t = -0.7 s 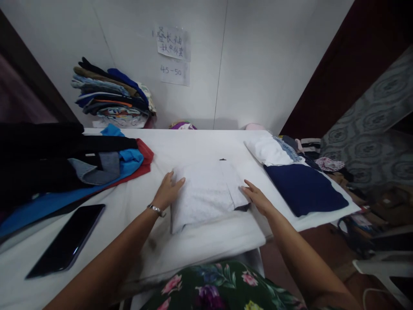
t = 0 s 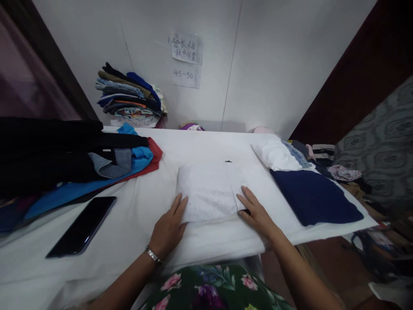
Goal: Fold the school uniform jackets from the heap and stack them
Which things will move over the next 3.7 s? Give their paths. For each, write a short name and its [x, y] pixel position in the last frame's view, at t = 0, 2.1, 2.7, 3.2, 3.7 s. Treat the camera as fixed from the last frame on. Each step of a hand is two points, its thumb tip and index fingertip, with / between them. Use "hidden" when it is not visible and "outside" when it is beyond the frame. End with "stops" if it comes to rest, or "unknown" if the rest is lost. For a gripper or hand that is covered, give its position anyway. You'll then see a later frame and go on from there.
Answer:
folded white jacket: [210, 191] [206, 191] [208, 188] [248, 176] [308, 181]
left hand: [180, 223]/[188, 197] [183, 178]/[182, 177] [190, 179]/[193, 181] [229, 169]/[227, 167] [291, 180]/[286, 183]
right hand: [242, 211]/[237, 195] [242, 193]/[246, 180] [246, 191]/[244, 184] [296, 181]/[294, 169] [351, 195]/[365, 194]

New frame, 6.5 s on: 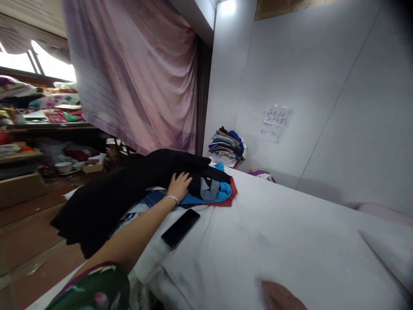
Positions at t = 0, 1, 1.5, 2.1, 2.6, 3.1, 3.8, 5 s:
black blazer with crest: [132, 179] [130, 174] [200, 148] [275, 225] [277, 242] [272, 264] [293, 271] [302, 305]
left hand: [187, 187]/[194, 179] [175, 138]/[172, 141] [228, 61]/[229, 72] outside [273, 251]/[264, 236] outside [262, 190]/[260, 189] [251, 225]/[250, 229]

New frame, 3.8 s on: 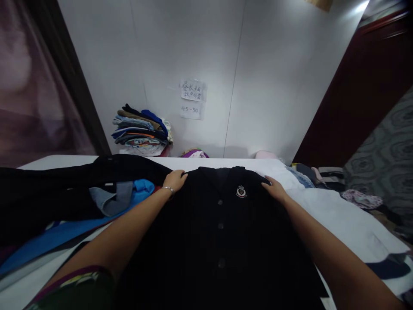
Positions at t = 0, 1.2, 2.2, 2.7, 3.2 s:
black blazer with crest: [219, 232] [226, 257] [219, 229] [216, 239] [216, 249]
left hand: [187, 174]/[186, 173] [173, 221]/[176, 223] [178, 142]/[172, 134] [166, 217]/[160, 209] [152, 240]/[151, 228]
right hand: [262, 183]/[262, 176] [284, 221]/[280, 205] [258, 147]/[267, 140] [241, 219]/[238, 209] [264, 226]/[263, 217]

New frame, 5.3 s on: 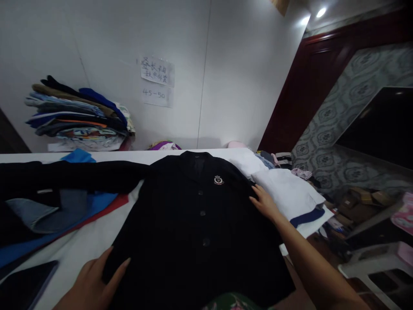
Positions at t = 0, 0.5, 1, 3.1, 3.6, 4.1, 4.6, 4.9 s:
black blazer with crest: [200, 228] [203, 230] hidden [176, 235] [180, 236] [180, 238] [179, 236] [176, 228]
right hand: [249, 199]/[249, 188] [269, 197]/[268, 197] unknown

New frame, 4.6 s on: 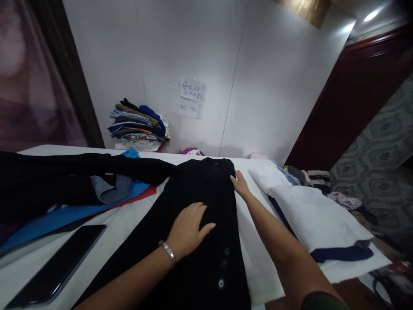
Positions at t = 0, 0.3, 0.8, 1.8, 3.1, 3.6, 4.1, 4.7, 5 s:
black blazer with crest: [190, 232] [189, 225] [193, 217] [192, 221] [190, 236] [190, 235] [185, 234] [187, 236] [187, 236]
left hand: [214, 228]/[209, 214] [228, 251]/[227, 224] [225, 248]/[226, 224] [228, 246]/[225, 225] stops
right hand: [232, 177]/[236, 172] [221, 172]/[228, 166] [218, 176]/[226, 173] [214, 176]/[218, 174] [237, 191]/[236, 187] [233, 182]/[234, 184] unknown

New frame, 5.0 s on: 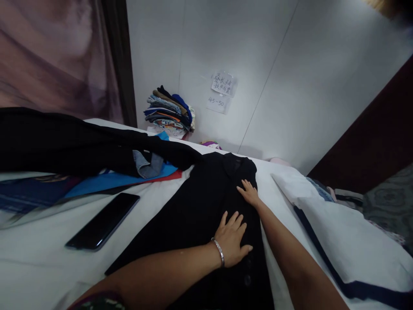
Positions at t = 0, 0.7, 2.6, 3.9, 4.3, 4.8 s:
black blazer with crest: [210, 226] [210, 226] [209, 215] [220, 236] [218, 240] [215, 239]
left hand: [254, 248]/[248, 225] [245, 233]/[244, 223] [155, 140]/[155, 148] [211, 209]/[224, 209] [205, 208]/[213, 197] [180, 203]/[178, 196]
right hand: [238, 188]/[241, 181] [238, 205]/[239, 196] [222, 225]/[221, 208] [243, 204]/[241, 188] [254, 199]/[248, 185] [290, 133]/[292, 135]

